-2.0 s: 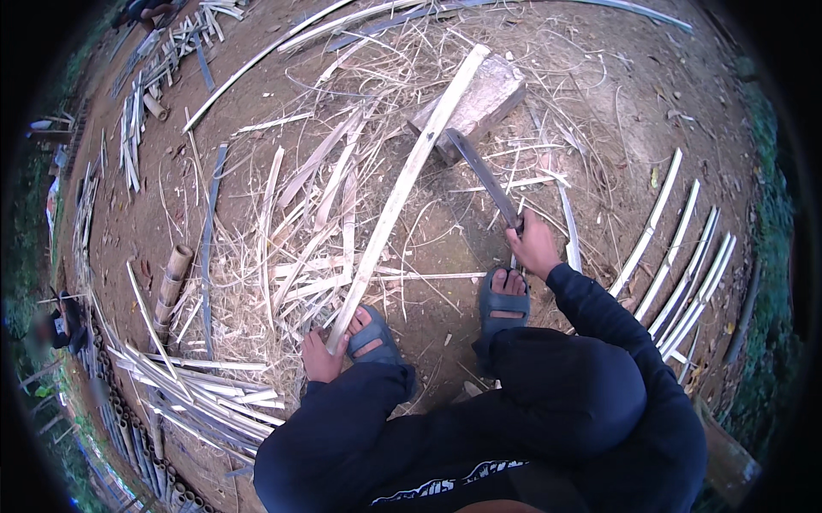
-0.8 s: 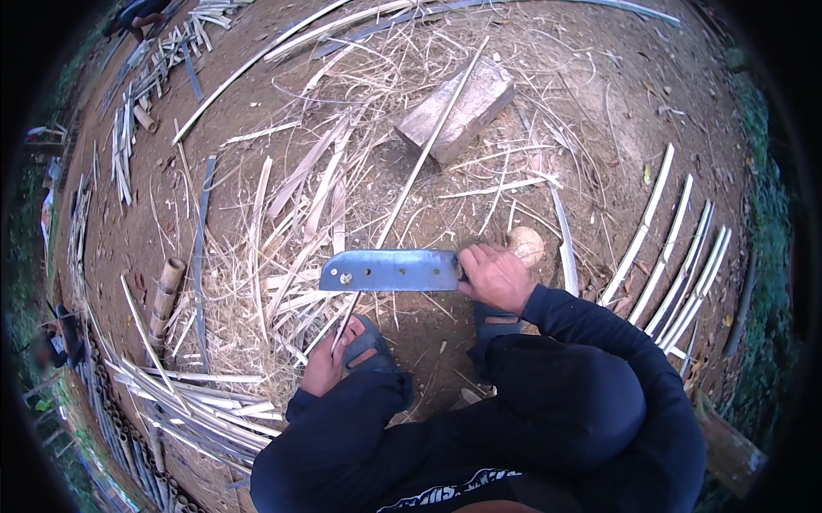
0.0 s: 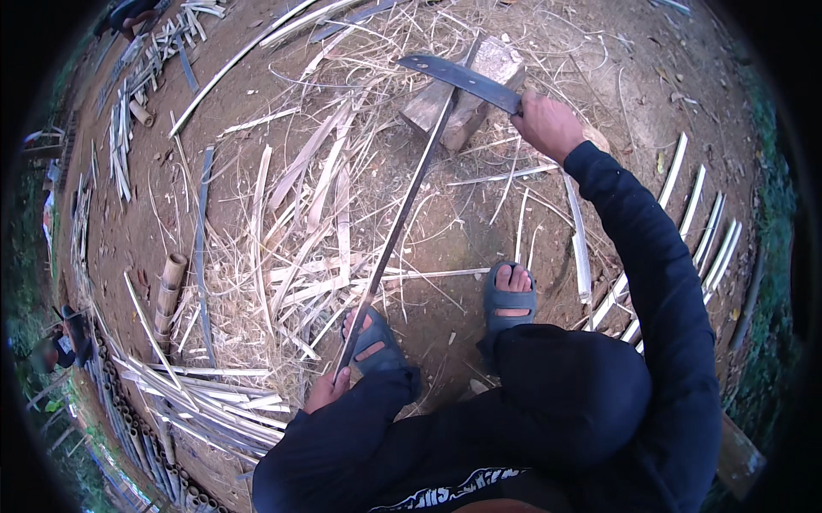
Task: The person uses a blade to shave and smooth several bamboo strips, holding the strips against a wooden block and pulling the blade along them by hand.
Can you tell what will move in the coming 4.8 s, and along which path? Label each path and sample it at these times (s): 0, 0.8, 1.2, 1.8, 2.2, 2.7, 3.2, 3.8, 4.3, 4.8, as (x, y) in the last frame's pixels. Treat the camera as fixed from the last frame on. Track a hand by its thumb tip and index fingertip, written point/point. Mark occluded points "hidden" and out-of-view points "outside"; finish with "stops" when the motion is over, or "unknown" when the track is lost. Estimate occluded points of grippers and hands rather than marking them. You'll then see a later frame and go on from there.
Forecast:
machete with holes in the blade: (488, 90) (429, 216) (444, 154) (402, 264) (428, 222) (445, 162) (502, 88) (467, 106) (518, 43) (528, 101)
left hand: (344, 369)/(344, 391) (343, 380)/(343, 398) (345, 377)/(344, 395) (344, 377)/(344, 392) (345, 372)/(344, 387) (350, 369)/(352, 387) (347, 376)/(347, 396) (345, 380)/(348, 401) (347, 370)/(351, 392) (350, 313)/(361, 348)
right hand: (511, 116)/(528, 112) (475, 217)/(482, 197) (496, 162)/(511, 149) (451, 266)/(457, 243) (477, 222)/(482, 204) (486, 192)/(496, 177) (525, 118)/(542, 117) (507, 101)/(524, 99) (542, 67)/(554, 69) (544, 138)/(557, 147)

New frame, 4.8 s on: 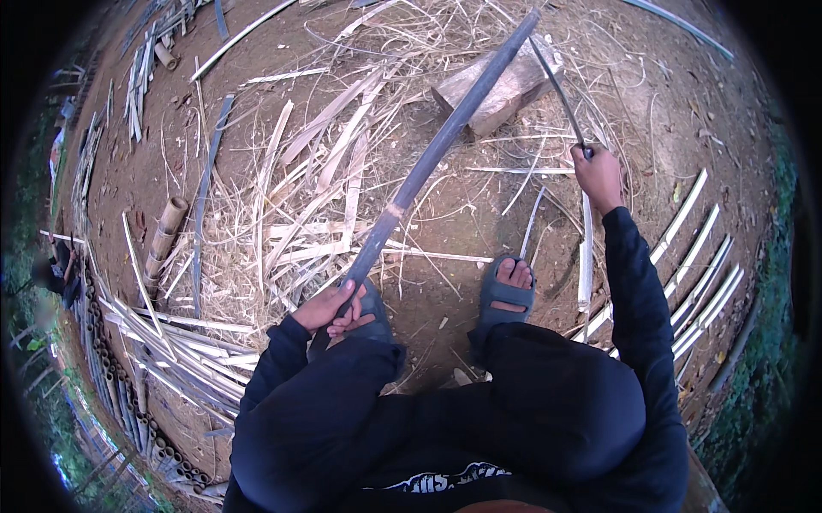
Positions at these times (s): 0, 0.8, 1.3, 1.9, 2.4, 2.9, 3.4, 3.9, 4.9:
machete with holes in the blade: (565, 105) (536, 109) (438, 227) (486, 172) (477, 167) (521, 97) (520, 73) (509, 82) (507, 79)
thin bamboo strip with one dark face: (425, 167) (435, 161) (431, 161) (410, 197) (445, 182) (407, 174) (412, 177) (409, 185) (409, 185)
left hand: (350, 279)/(354, 317) (389, 281)/(386, 293) (386, 284)/(378, 291) (313, 358)/(299, 348) (393, 265)/(373, 260) (351, 256)/(347, 268) (356, 256)/(348, 270) (355, 257)/(348, 270) (355, 260)/(342, 272)
right hand: (574, 144)/(584, 156) (549, 147)/(558, 161) (480, 248)/(496, 228) (513, 209)/(533, 195) (505, 201)/(519, 190) (548, 132)/(550, 140) (544, 80)/(542, 102) (531, 86)/(536, 111) (525, 82)/(538, 109)

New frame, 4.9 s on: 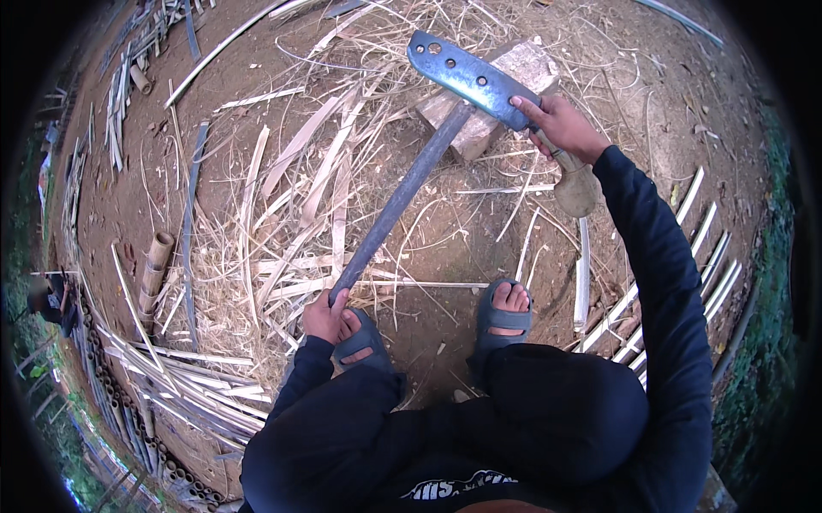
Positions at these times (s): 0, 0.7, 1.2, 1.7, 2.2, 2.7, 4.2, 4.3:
machete with holes in the blade: (495, 92) (484, 94) (507, 71) (500, 79) (486, 113) (488, 88) (508, 78) (515, 74)

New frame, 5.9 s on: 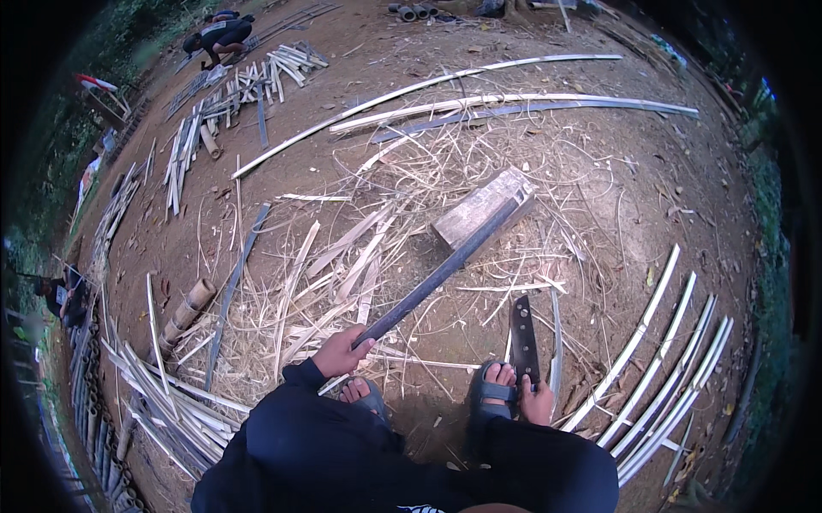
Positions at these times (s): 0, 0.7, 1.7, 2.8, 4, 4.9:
machete with holes in the blade: (525, 357) (538, 346) hidden hidden hidden hidden
thin bamboo strip with one dark face: (434, 280) (207, 122) (257, 119) stops
thick bamboo strip: hidden hidden (196, 439) (182, 433) (174, 439) (124, 171)
left hand: (373, 345)/(362, 350) (225, 191)/(219, 187) (271, 467)/(273, 471) (257, 462)/(255, 465) (233, 459)/(240, 460) (233, 268)/(171, 273)
right hand: (525, 377)/(525, 386) (540, 369)/(544, 372) (447, 328)/(453, 324) (451, 324)/(459, 322) (460, 325)/(468, 323) (240, 176)/(269, 164)

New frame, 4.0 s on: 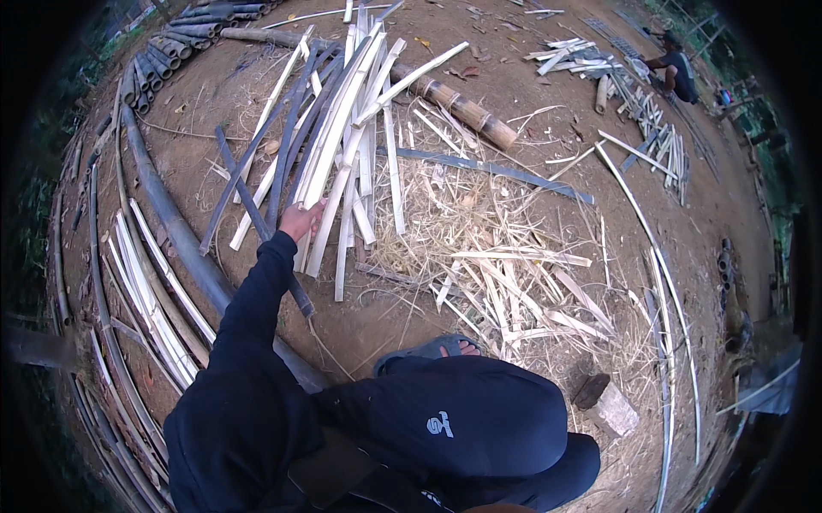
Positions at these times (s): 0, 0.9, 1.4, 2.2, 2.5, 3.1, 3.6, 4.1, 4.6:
machete with holes in the blade: hidden hidden (541, 463) (541, 463) (541, 463) (541, 463) (558, 455) (658, 503) (696, 461)
thick bamboo strip: (337, 123) (726, 188) (757, 340) (687, 278) (695, 286) (706, 289) (732, 340) (732, 375) (728, 381)
left hand: (322, 201)/(319, 208) (657, 312)/(664, 249) (628, 417)/(682, 377) (782, 223)/(753, 220) (786, 275)/(765, 287) unknown
right hand: (528, 409)/(523, 411) (711, 338)/(699, 324) (752, 351)/(732, 345) (626, 388)/(629, 389) (631, 395)/(637, 387) (472, 459)/(466, 465) (497, 475)/(497, 476) (602, 506)/(605, 507) (651, 465)/(661, 466)

